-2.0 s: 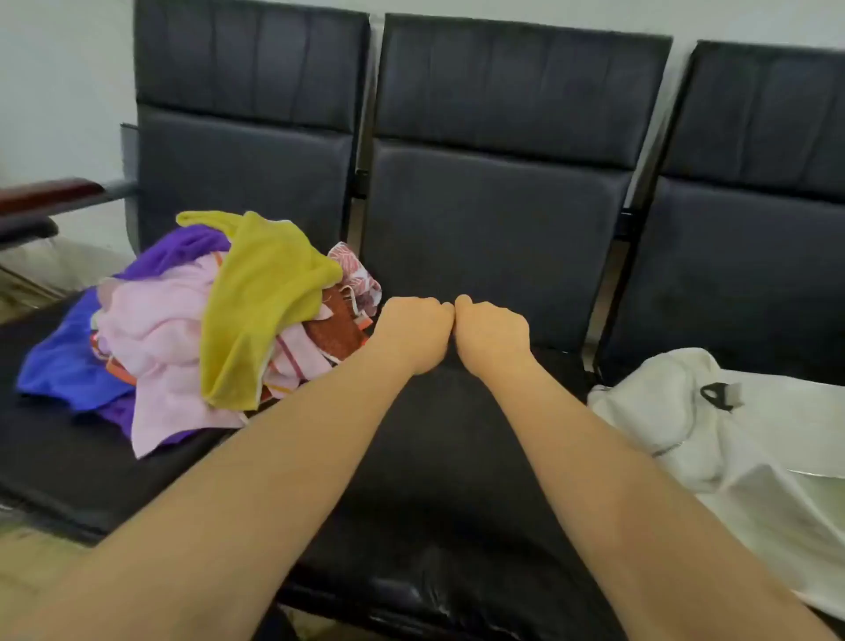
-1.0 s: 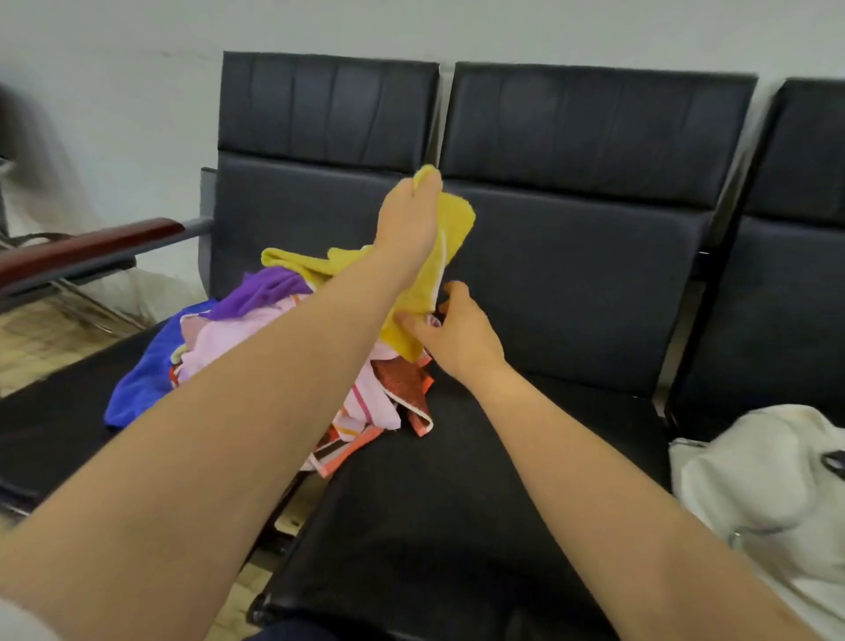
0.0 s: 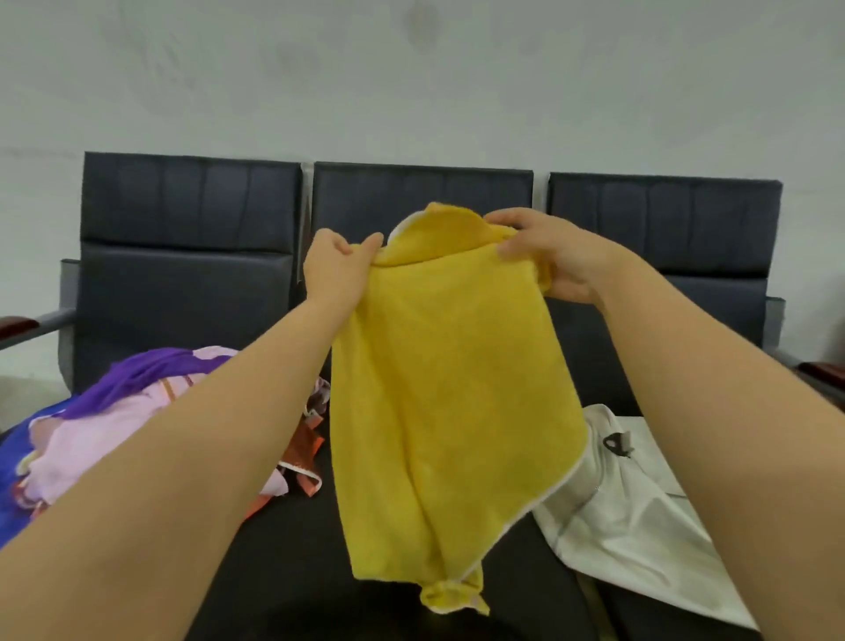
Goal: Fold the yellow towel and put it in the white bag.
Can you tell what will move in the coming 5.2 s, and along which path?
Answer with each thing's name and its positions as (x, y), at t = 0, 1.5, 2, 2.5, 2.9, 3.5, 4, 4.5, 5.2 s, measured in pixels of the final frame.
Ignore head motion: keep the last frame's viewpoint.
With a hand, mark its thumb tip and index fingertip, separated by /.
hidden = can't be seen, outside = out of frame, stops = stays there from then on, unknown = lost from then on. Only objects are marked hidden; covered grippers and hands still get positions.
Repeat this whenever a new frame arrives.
yellow towel: (449, 397) (405, 524) (400, 569) (423, 436) (418, 454) (415, 572) (413, 545) (408, 574) (394, 596)
left hand: (378, 232)/(357, 251) (357, 555)/(340, 526) (342, 530)/(338, 501) (332, 339)/(345, 342) (304, 406)/(310, 413) (381, 541)/(357, 503) (349, 518)/(349, 521) (393, 506)/(377, 474) (347, 518)/(337, 540)
right hand: (490, 250)/(477, 225) (451, 490)/(465, 502) (441, 528)/(460, 518) (465, 334)/(454, 338) (508, 403)/(505, 399) (462, 528)/(492, 498) (479, 502)/(489, 498) (458, 497)/(460, 456) (465, 588)/(473, 571)

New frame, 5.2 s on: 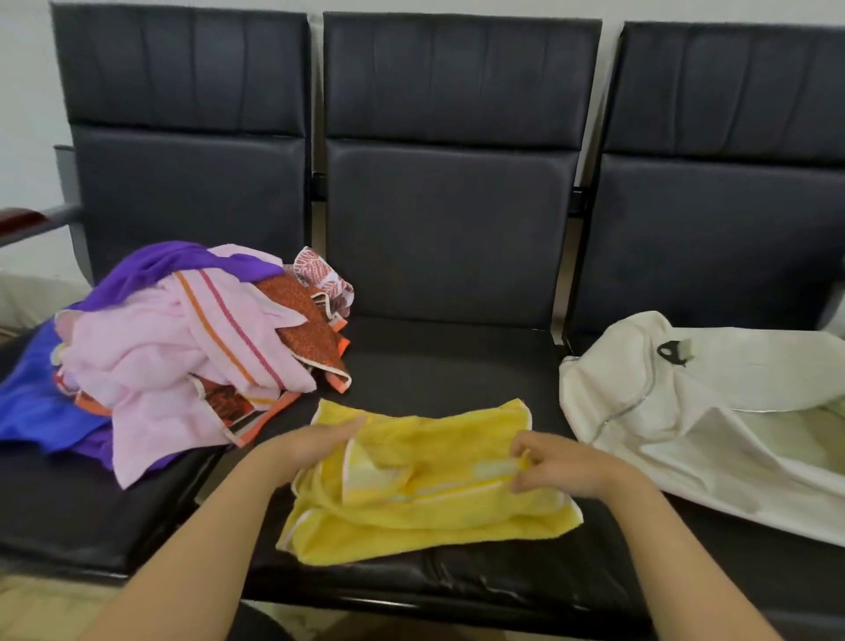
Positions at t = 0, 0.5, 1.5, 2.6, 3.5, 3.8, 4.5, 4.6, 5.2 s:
yellow towel: (429, 486) (434, 471) (428, 481) (428, 481) (423, 484) (432, 422) (455, 263) (454, 287) (461, 218)
left hand: (378, 414)/(367, 434) (343, 385)/(349, 398) (351, 427)/(344, 409) (324, 410)/(311, 422) (329, 399)/(318, 384) (329, 333)/(334, 336) (298, 97)/(290, 101) (299, 109)/(296, 106) (276, 142)/(277, 140)
right hand: (499, 482)/(505, 468) (529, 411)/(526, 395) (509, 435)/(496, 408) (521, 424)/(503, 402) (498, 399)/(492, 377) (510, 345)/(519, 346) (629, 89)/(622, 94) (623, 98)/(617, 100) (660, 129)/(653, 149)

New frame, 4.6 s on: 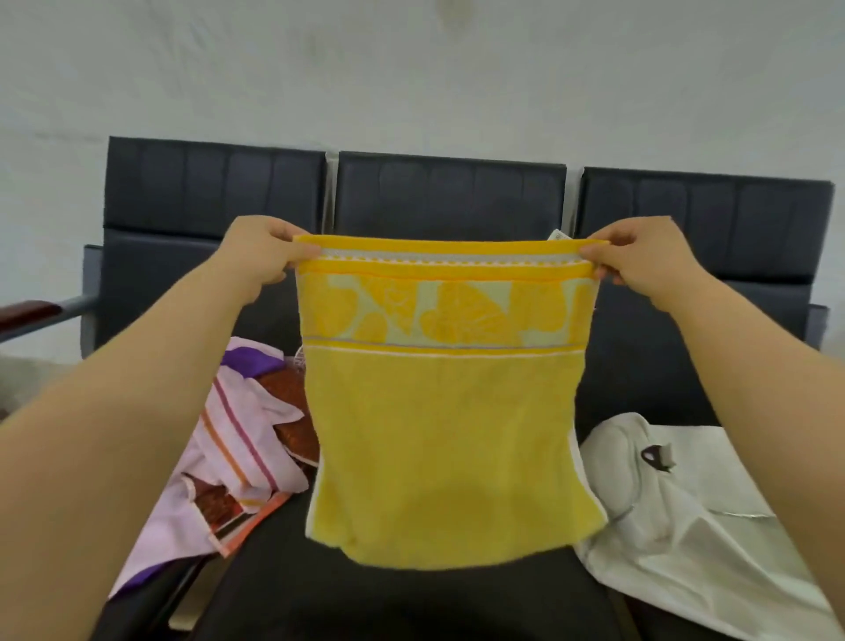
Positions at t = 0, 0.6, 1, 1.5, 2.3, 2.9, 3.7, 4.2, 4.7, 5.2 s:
yellow towel: (449, 397) (455, 345) (457, 382) (458, 372) (453, 406) (476, 424) (477, 439) (447, 355) (428, 538) (414, 571)
left hand: (320, 246)/(317, 242) (303, 286)/(302, 278) (333, 290)/(330, 283) (326, 306)/(331, 303) (449, 292)/(451, 288) (437, 344)/(412, 330) (419, 308)/(413, 294) (416, 300)/(413, 289) (367, 635)/(386, 611) (362, 458)/(363, 450)
right hand: (585, 245)/(581, 245) (615, 279)/(612, 292) (574, 287)/(573, 290) (597, 315)/(586, 316) (455, 279)/(464, 283) (480, 283)/(478, 265) (520, 294)/(499, 283) (525, 308)/(519, 299) outside (376, 521)/(393, 477)

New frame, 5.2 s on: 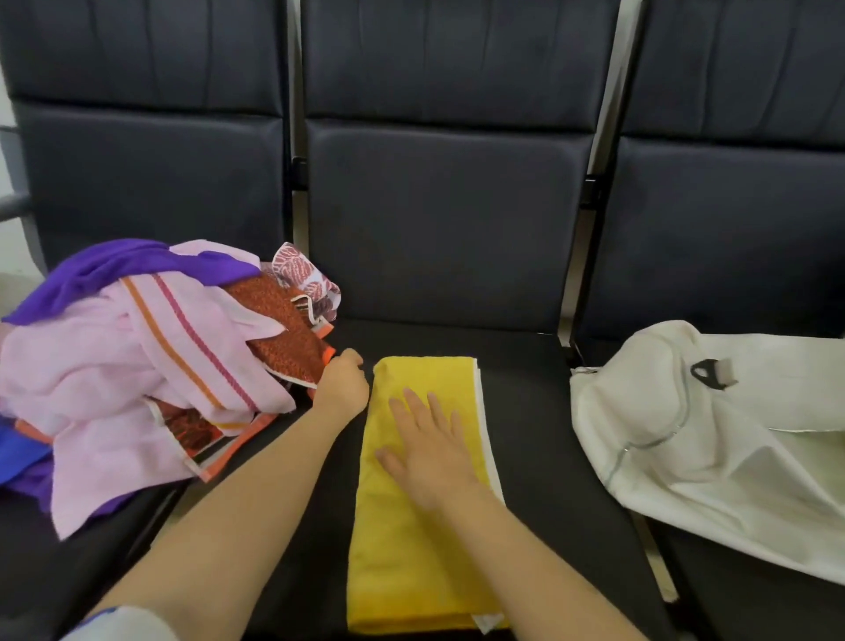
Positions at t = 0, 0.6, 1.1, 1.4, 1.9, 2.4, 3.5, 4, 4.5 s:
yellow towel: (416, 496) (425, 497) (427, 492) (425, 489) (426, 495) (433, 492) (428, 470) stops
left hand: (356, 374)/(358, 366) (386, 370)/(393, 361) (393, 364)/(391, 366) (388, 347)/(390, 335) (462, 430)/(472, 382) outside/(430, 566) (372, 481)/(362, 487) (399, 542)/(389, 511) (366, 479)/(371, 474)
right hand: (371, 446)/(390, 396) (379, 483)/(390, 430) (379, 484)/(391, 431) (379, 483)/(390, 431) (376, 481)/(394, 435) (487, 628)/(486, 563) (484, 501)/(494, 488) (473, 528)/(465, 523) (487, 501)/(489, 485)

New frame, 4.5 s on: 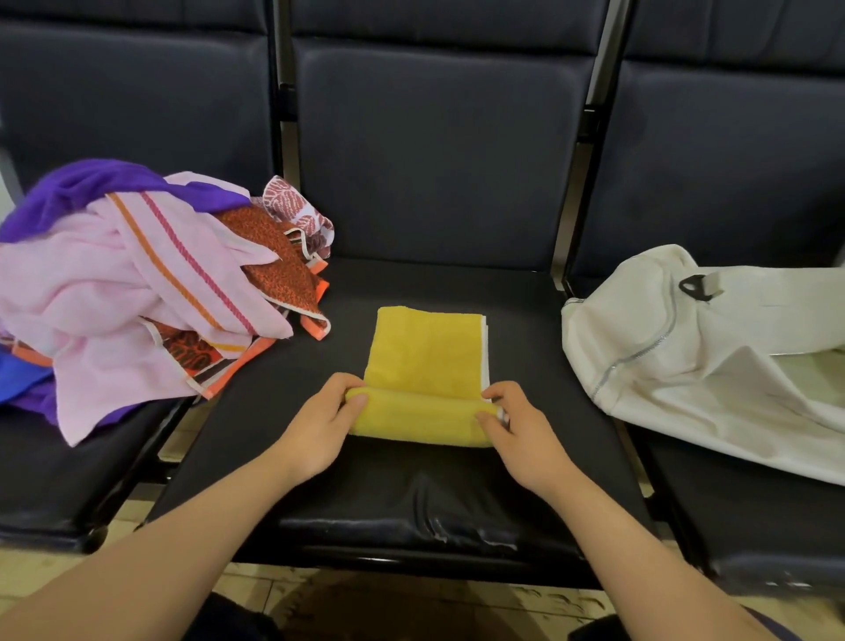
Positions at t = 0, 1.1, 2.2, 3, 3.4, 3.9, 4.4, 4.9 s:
yellow towel: (426, 383) (427, 395) (428, 416) (437, 419) (436, 406) (592, 279) (829, 279) (807, 339)
white bag: (723, 357) (723, 357) (723, 357) (723, 357) (723, 357) (723, 357) (742, 387) (716, 396)
left hand: (364, 391)/(368, 389) (376, 433)/(373, 390) (406, 455)/(392, 389) (426, 407)/(399, 416) (421, 378)/(392, 393) (576, 266)/(566, 279) (798, 244)/(760, 260) (686, 304)/(688, 259)
right hand: (479, 408)/(481, 395) (473, 438)/(472, 400) (455, 458)/(459, 400) (437, 419)/(452, 411) (441, 404)/(453, 403) (590, 265)/(581, 283) outside/(807, 279) (813, 335)/(799, 347)

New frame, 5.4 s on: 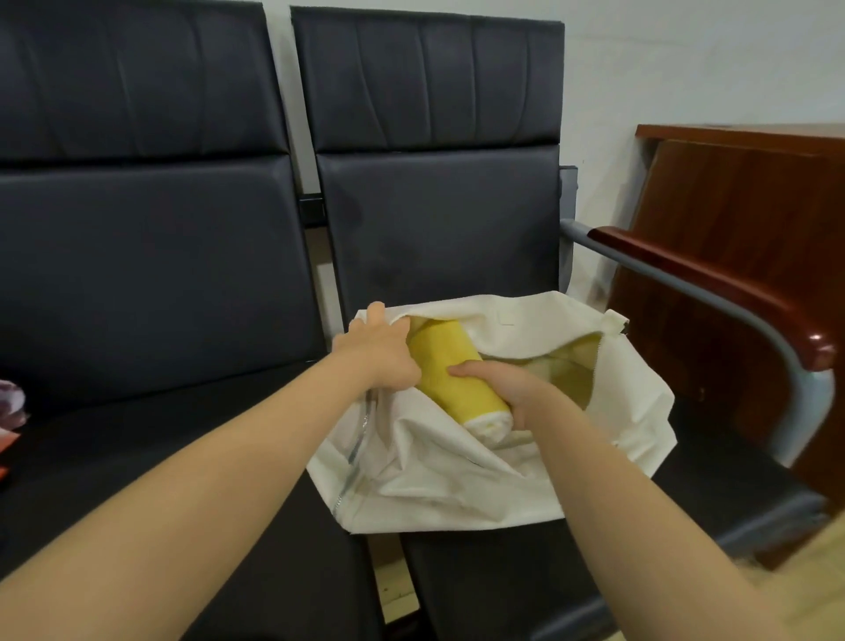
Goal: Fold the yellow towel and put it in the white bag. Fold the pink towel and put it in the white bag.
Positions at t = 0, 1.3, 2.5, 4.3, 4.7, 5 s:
yellow towel: (456, 377) (369, 383) hidden hidden hidden hidden
pink striped towel: hidden hidden hidden outside (155, 584) (149, 583)
white bag: (499, 430) (473, 427) (505, 405) hidden hidden hidden
left hand: (401, 370)/(400, 330) (351, 416)/(375, 343) (344, 393)/(319, 416) outside (68, 590)/(77, 549) (126, 570)/(85, 565)
right hand: (438, 375)/(448, 377) (329, 430)/(330, 390) (459, 383)/(458, 382) outside (192, 528)/(247, 529) (183, 528)/(201, 517)

